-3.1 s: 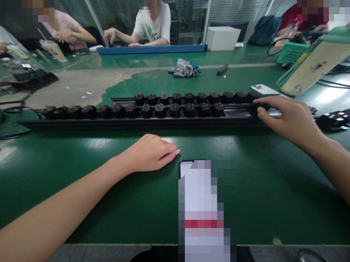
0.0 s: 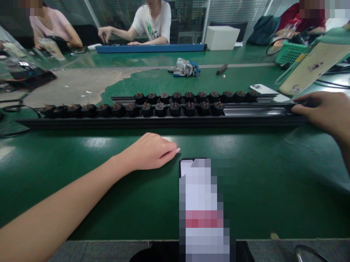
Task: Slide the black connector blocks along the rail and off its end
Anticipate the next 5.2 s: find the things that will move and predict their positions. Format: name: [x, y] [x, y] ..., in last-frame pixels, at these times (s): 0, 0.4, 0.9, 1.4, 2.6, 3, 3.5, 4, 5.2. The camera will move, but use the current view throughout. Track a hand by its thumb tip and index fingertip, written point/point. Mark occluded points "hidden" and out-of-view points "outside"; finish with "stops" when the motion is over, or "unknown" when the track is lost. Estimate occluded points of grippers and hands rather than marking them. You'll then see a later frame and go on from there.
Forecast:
black connector block: [304, 106] [310, 106] [315, 107] [307, 109] [314, 110] stops
black connector block: [218, 109] [218, 109] [218, 109] [218, 109] [218, 109] [218, 109] [221, 109] [226, 109] [243, 109]
right hand: [292, 109]/[294, 104] [299, 109]/[301, 105] [304, 110]/[306, 107] [308, 107]/[306, 108] [248, 109]/[242, 97] [228, 120]/[217, 100] [229, 120]/[217, 103] [234, 117]/[221, 103] [248, 107]/[245, 106]

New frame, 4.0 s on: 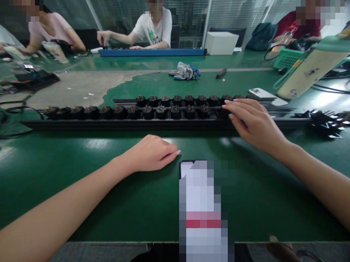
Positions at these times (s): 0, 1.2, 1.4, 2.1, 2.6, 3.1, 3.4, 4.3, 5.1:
black connector block: [225, 112] [241, 112] [243, 113] [252, 112] [253, 112] [256, 112] [261, 111] [273, 110] [284, 111]
right hand: [233, 120]/[220, 107] [246, 111]/[244, 110] [248, 111]/[245, 110] [257, 111]/[255, 108] [258, 112]/[256, 107] [257, 113]/[256, 105] [255, 113]/[254, 104] [266, 113]/[269, 105] [273, 113]/[281, 111]

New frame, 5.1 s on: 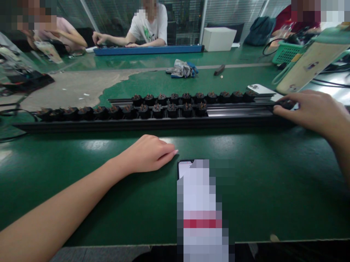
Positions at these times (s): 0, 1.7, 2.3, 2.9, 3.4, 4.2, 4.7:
black connector block: [283, 107] [296, 107] [297, 107] [299, 109] [301, 109] [305, 109] [307, 110]
right hand: [272, 110]/[280, 107] [285, 109]/[297, 106] [287, 108]/[297, 109] [293, 107]/[301, 113] [301, 107]/[310, 113] unknown

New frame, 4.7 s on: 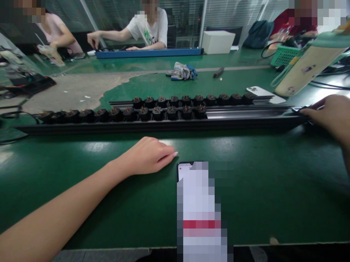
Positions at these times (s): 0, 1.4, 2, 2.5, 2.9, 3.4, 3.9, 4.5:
black connector block: [200, 112] [200, 112] [200, 112] [200, 113] [206, 112] [210, 112] [214, 112] [217, 111]
right hand: [298, 114]/[309, 114] [220, 129]/[211, 110] [199, 116]/[197, 108] [200, 114]/[198, 108] [202, 114]/[201, 109] [205, 115]/[205, 110] [209, 115]/[208, 109] [210, 112]/[215, 110]

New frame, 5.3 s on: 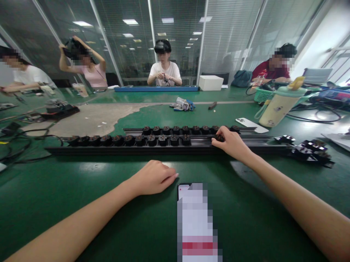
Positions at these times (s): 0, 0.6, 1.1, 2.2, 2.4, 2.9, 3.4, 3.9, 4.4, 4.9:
black connector block: [219, 139] [219, 139] [219, 139] [227, 138] [228, 138] [232, 138] [237, 138] [240, 138] [242, 138] [246, 138]
right hand: [212, 140]/[219, 137] [215, 139]/[220, 137] [214, 139]/[219, 137] [222, 138]/[226, 137] [222, 138]/[228, 137] [225, 138]/[232, 137] [230, 138]/[236, 137] [234, 138]/[239, 137] [236, 138]/[241, 136] [240, 138]/[244, 136]

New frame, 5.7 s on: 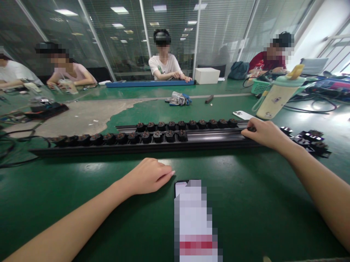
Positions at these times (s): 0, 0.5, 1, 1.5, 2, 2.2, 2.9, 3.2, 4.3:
black connector block: [250, 130] [255, 129] [258, 129] [259, 129] [265, 128] [266, 128] [269, 128] [271, 128] [275, 128]
right hand: [242, 131]/[249, 129] [246, 130]/[253, 129] [250, 128]/[257, 129] [250, 128]/[258, 129] [256, 128]/[263, 129] [258, 128]/[265, 130] [258, 128]/[269, 131] [260, 128]/[272, 131] [264, 127]/[276, 130]

